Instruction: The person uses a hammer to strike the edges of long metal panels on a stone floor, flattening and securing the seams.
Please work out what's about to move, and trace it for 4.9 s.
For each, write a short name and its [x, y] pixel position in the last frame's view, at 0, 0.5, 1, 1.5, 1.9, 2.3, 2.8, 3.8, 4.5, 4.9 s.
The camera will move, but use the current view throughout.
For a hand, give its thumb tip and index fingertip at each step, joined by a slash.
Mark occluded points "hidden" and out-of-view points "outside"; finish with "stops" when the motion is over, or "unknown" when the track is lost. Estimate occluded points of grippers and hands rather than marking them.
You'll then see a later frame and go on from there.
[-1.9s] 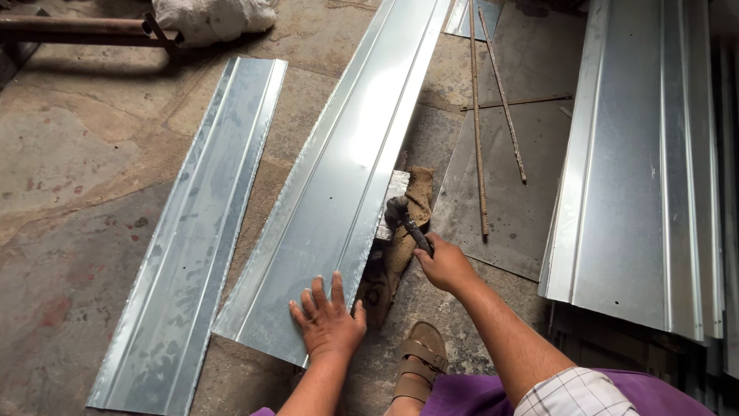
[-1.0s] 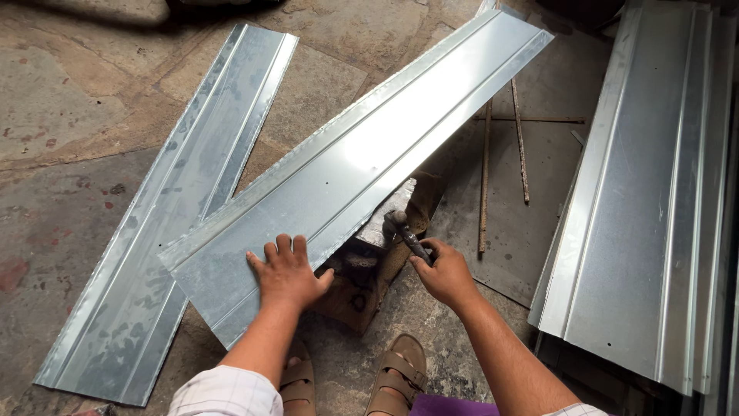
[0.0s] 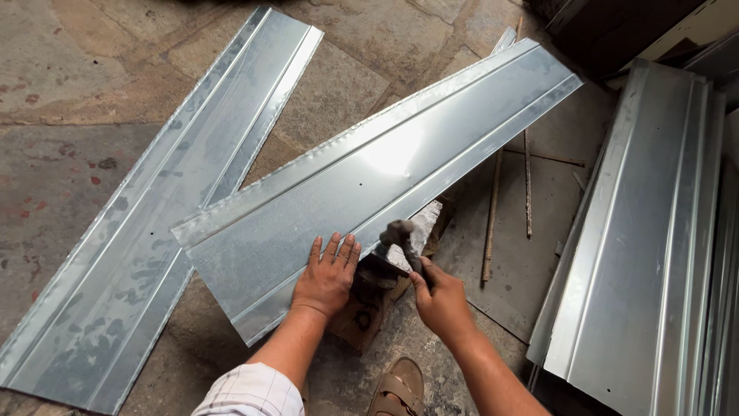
long ribbed metal panel: [391, 159] [391, 165] [386, 168] [392, 175] [384, 179] [382, 178] [382, 180] [379, 187] [373, 187] [373, 183]
ball-peen hammer: [409, 251] [419, 251] [424, 242] [460, 257] [717, 296] [536, 199] [526, 211] [528, 199] [604, 308] [612, 196]
left hand: [343, 268]/[356, 243] [341, 277]/[354, 250] [333, 292]/[350, 263] [334, 294]/[351, 266] [331, 298]/[348, 270] [326, 300]/[347, 272] [322, 304]/[345, 276] [307, 311]/[338, 284] stops
right hand: [418, 266]/[421, 250] [433, 259]/[432, 245] [453, 274]/[449, 255] [451, 286]/[452, 260] [540, 295]/[540, 269] [506, 275]/[514, 237] [507, 275]/[512, 239] [505, 262]/[509, 231] [528, 306]/[521, 266] [554, 274]/[558, 244]

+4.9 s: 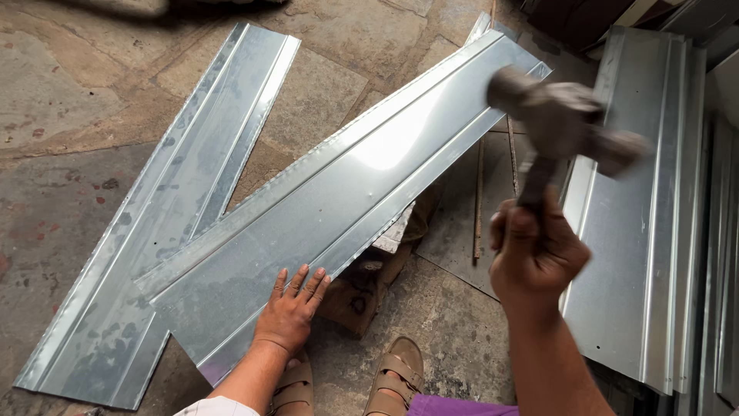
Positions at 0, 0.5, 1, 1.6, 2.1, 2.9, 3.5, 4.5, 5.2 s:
long ribbed metal panel: [351, 176] [360, 175] [358, 180] [360, 179] [367, 177] [365, 173] [367, 170] [366, 166] [363, 179]
ball-peen hammer: [548, 150] [486, 164] [455, 176] [513, 183] [501, 178] [405, 231] [421, 210] [406, 226] [408, 228]
left hand: [301, 306]/[327, 277] [303, 306]/[327, 278] [304, 304]/[329, 278] [306, 304]/[331, 276] [314, 298]/[339, 271] [315, 293]/[339, 266] [320, 292]/[341, 265] [321, 291]/[341, 264] [317, 296]/[338, 269]
right hand: [507, 229]/[510, 203] [470, 228]/[466, 210] [449, 234]/[450, 214] [472, 241]/[475, 216] [476, 243]/[474, 218] [415, 255]/[414, 245] [425, 253]/[424, 246] [414, 263]/[413, 255] [409, 251]/[414, 255]

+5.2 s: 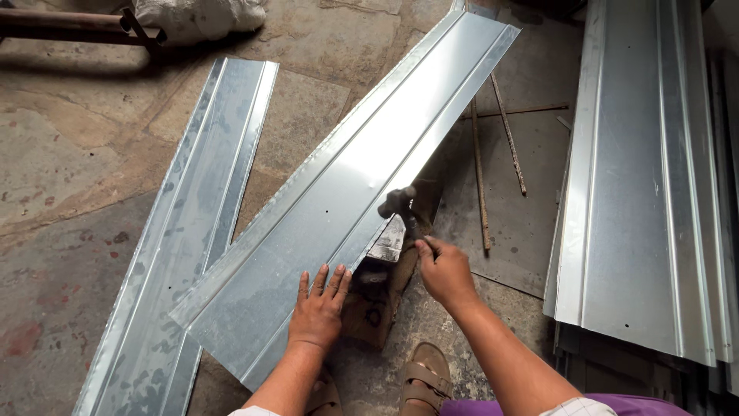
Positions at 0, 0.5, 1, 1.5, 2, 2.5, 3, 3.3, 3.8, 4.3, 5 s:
long ribbed metal panel: [357, 174] [337, 191] [349, 183] [325, 215] [339, 213] [344, 202] [337, 202] [338, 205] [336, 205] [331, 205] [327, 215]
ball-peen hammer: [408, 220] [355, 191] [378, 186] [475, 219] [462, 223] [684, 164] [583, 62] [411, 230] [420, 226] [457, 228] [427, 197]
left hand: [330, 298]/[346, 269] [328, 334]/[339, 298] [297, 212]/[261, 226] [264, 213]/[224, 221] [277, 207]/[245, 222] [289, 204]/[261, 222] [281, 207]/[257, 230] [282, 211]/[254, 231] [279, 215]/[257, 242] [273, 221]/[248, 240] [266, 232]/[237, 245]
right hand: [411, 244]/[418, 245] [373, 215]/[374, 205] [375, 213]/[373, 203] [464, 250]/[465, 235] [467, 270]/[475, 249] [562, 173]/[555, 150] [498, 150]/[504, 143] [431, 252]/[424, 243] [437, 253]/[433, 242] [446, 247]/[443, 220] [437, 242]/[435, 231]

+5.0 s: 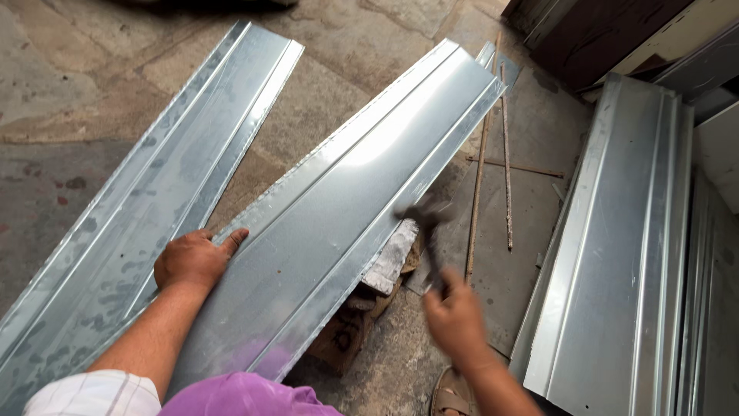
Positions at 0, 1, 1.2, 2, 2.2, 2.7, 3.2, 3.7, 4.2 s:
ball-peen hammer: [431, 242] [408, 264] [532, 173] [539, 335] [437, 248] [410, 265] [406, 275] [406, 276] [453, 282]
left hand: [249, 233]/[208, 237] [247, 239]/[211, 246] [253, 255]/[209, 240] [270, 258]/[221, 237] [268, 256]/[222, 237] [272, 254]/[223, 248] [265, 258]/[214, 246] [263, 258]/[215, 248] [259, 257]/[218, 250]
right hand: [431, 289]/[430, 277] [418, 296]/[416, 274] [489, 253]/[491, 236] [462, 316]/[459, 308] [440, 308]/[435, 318] [423, 307]/[426, 306] [419, 316]/[426, 317] [427, 314]/[426, 319] [441, 317]/[441, 323]

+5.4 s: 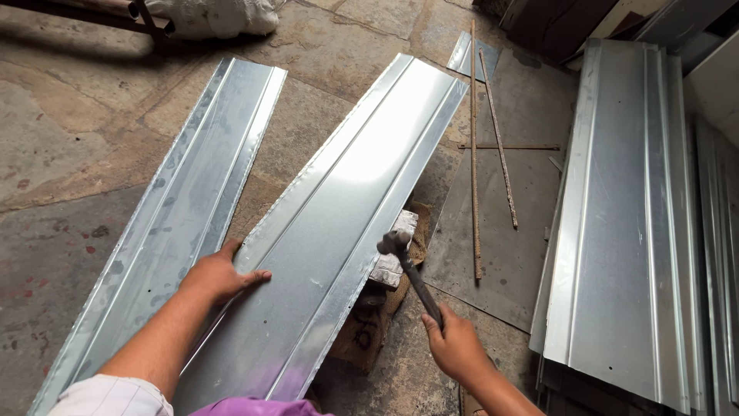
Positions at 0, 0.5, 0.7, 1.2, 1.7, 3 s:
long ribbed metal panel: [307, 257] [307, 253] [315, 256] [322, 257] [325, 255] [323, 266]
ball-peen hammer: [410, 269] [613, 188] [647, 327] [673, 273] [628, 199] [418, 273]
left hand: [266, 272]/[231, 243] [280, 257]/[241, 248] [285, 258]/[242, 227] [298, 253]/[257, 218] [303, 249]/[259, 218] [300, 261]/[265, 215]
right hand: [425, 314]/[431, 324] [528, 291]/[517, 285] [500, 313]/[494, 306] [491, 311]/[481, 307] [504, 288]/[494, 289] [434, 315]/[440, 315]

